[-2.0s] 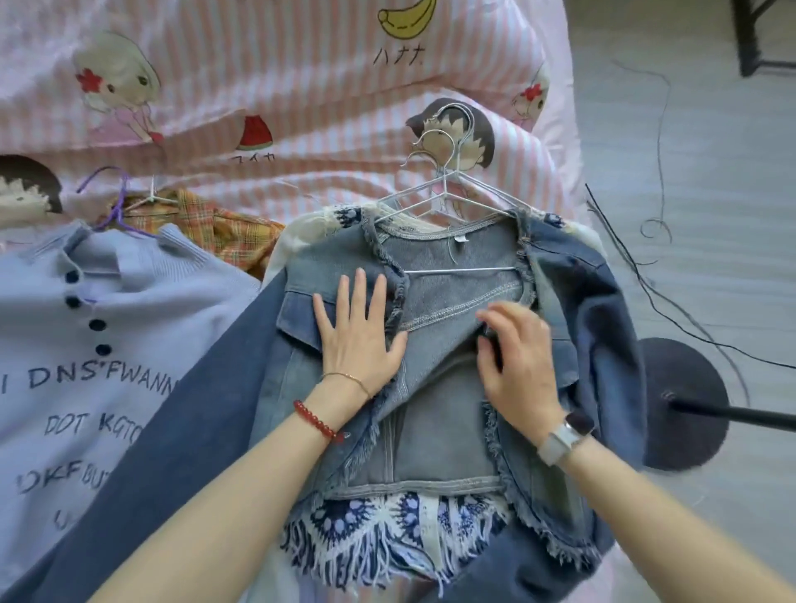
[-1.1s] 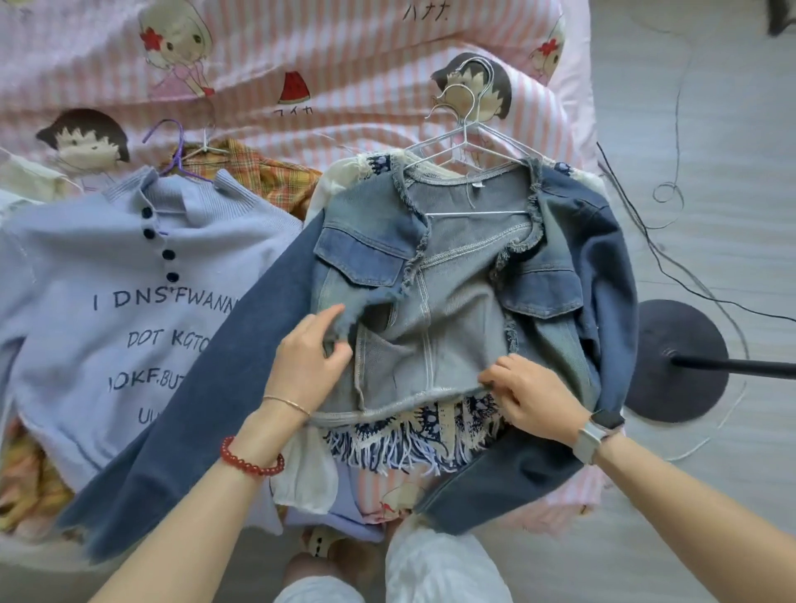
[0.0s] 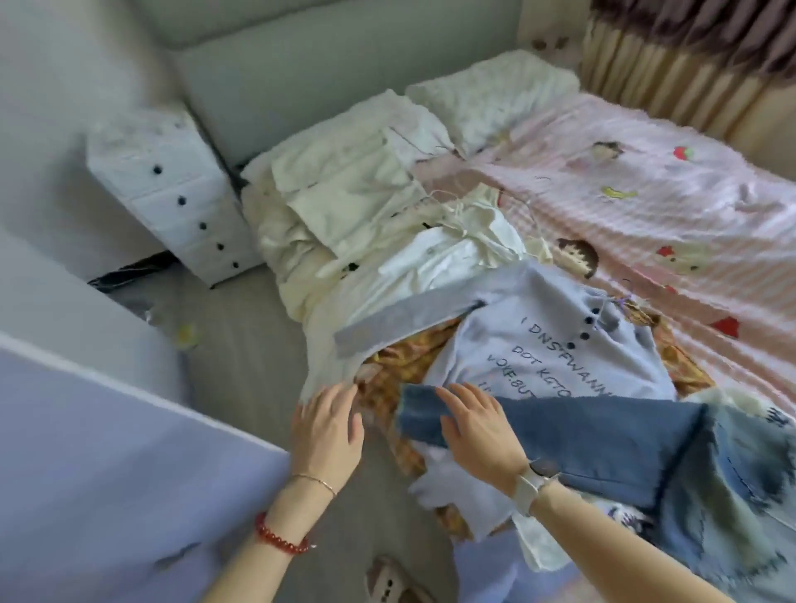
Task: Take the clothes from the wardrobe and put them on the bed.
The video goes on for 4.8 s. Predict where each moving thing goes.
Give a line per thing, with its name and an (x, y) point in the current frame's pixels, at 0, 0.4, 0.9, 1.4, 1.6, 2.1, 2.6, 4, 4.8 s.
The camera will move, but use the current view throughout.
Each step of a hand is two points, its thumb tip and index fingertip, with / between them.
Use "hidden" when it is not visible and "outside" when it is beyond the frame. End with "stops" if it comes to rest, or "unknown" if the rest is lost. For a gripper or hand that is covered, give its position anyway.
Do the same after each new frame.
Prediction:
cream strap dress on teal hanger: hidden outside outside outside outside outside outside (265, 188) (429, 229)
left hand: (356, 413)/(355, 403) outside unknown
right hand: (445, 411)/(436, 389) (95, 548)/(99, 525) outside unknown

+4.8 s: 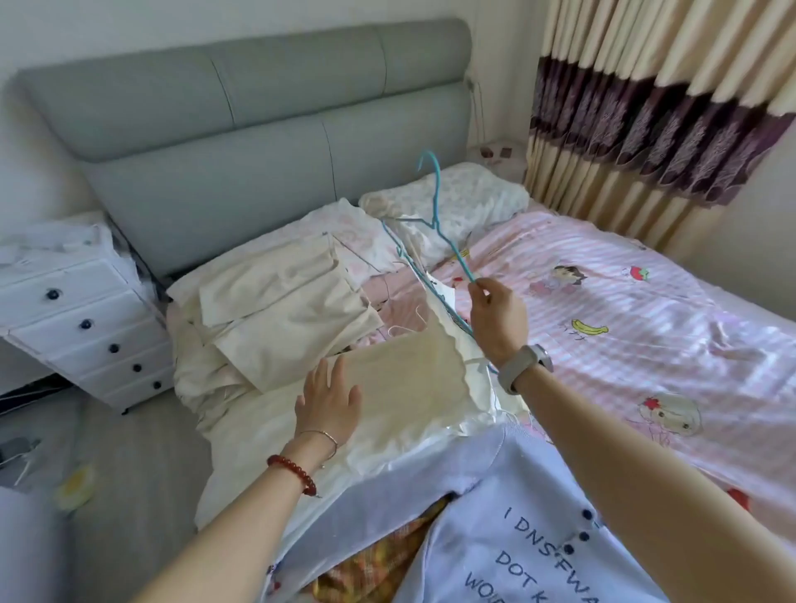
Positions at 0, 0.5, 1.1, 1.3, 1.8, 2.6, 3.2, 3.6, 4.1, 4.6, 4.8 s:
cream strap dress on teal hanger: (367, 404) (355, 414) (342, 420) stops
left hand: (352, 381)/(337, 350) (415, 397)/(415, 369) (412, 406)/(414, 383) (361, 443)/(358, 414) outside unknown
right hand: (474, 284)/(468, 286) (481, 380)/(476, 390) (467, 386)/(474, 371) (422, 416)/(423, 398) outside unknown

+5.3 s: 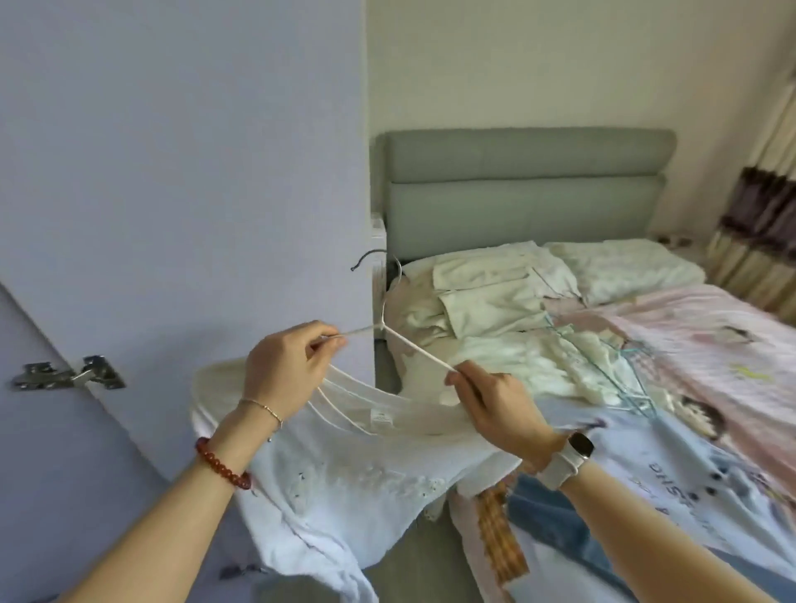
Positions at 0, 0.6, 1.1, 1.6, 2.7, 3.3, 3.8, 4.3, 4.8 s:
white embroidered sweatshirt on hanger: (361, 479) (606, 443) (681, 522) (643, 538) hidden hidden hidden hidden hidden
light blue jeans on teal hanger: outside outside outside outside outside outside outside outside (84, 587)
left hand: (341, 337)/(337, 343) (660, 291)/(641, 294) (713, 442)/(714, 421) (666, 487)/(665, 464) (266, 348)/(267, 317) unknown
right hand: (452, 373)/(449, 378) (771, 374)/(751, 381) outside (771, 507)/(786, 500) (297, 283)/(269, 269) outside unknown

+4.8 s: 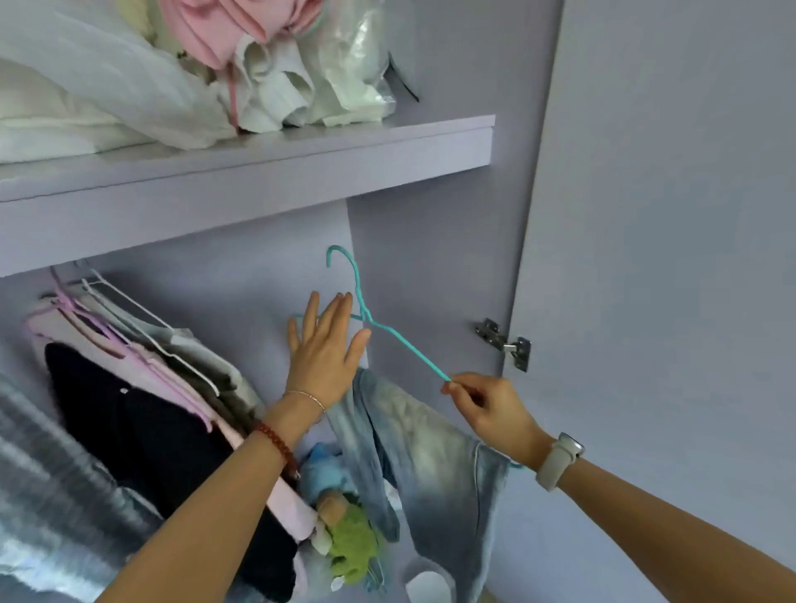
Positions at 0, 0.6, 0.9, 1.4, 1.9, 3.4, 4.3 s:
light blue jeans on teal hanger: (423, 466) outside outside outside outside outside outside
left hand: (369, 327)/(349, 295) outside unknown
right hand: (452, 383)/(444, 395) outside unknown

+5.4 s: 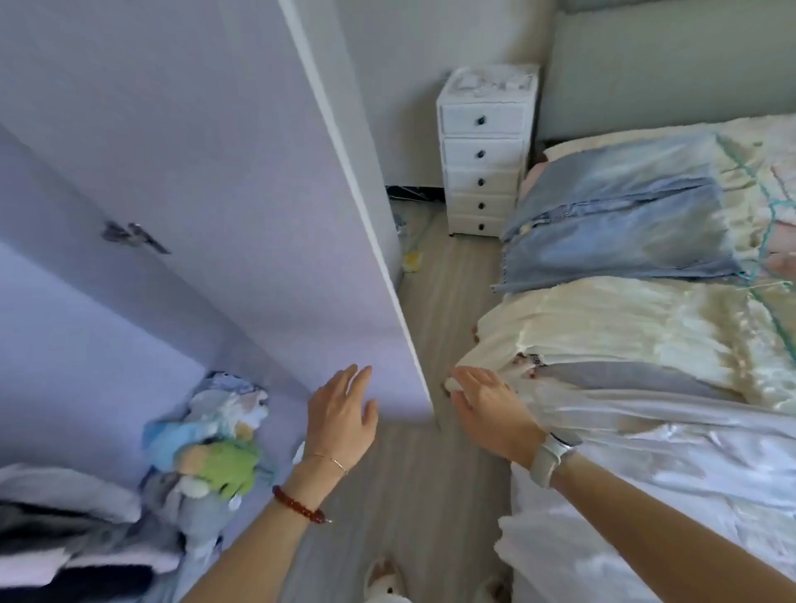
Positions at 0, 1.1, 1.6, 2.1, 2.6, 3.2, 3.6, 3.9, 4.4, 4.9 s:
white paw-print T-shirt on hanger: (68, 491) (68, 491) outside outside (244, 433) (465, 462) (523, 484) (677, 569) outside outside
left hand: (370, 403)/(367, 386) outside outside outside (139, 323)/(175, 325) (497, 318)/(494, 319) (692, 333)/(661, 325) outside outside outside
right hand: (450, 386)/(445, 365) outside outside outside (270, 365)/(300, 376) (598, 493)/(583, 486) (745, 566)/(705, 558) outside outside outside

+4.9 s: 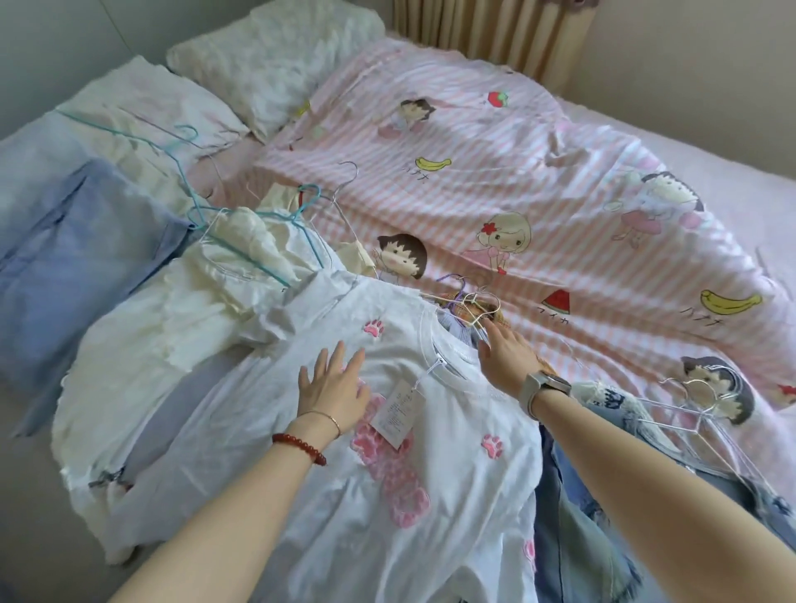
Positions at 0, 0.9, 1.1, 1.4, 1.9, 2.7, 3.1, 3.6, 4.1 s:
white paw-print T-shirt on hanger: (386, 448) outside stops

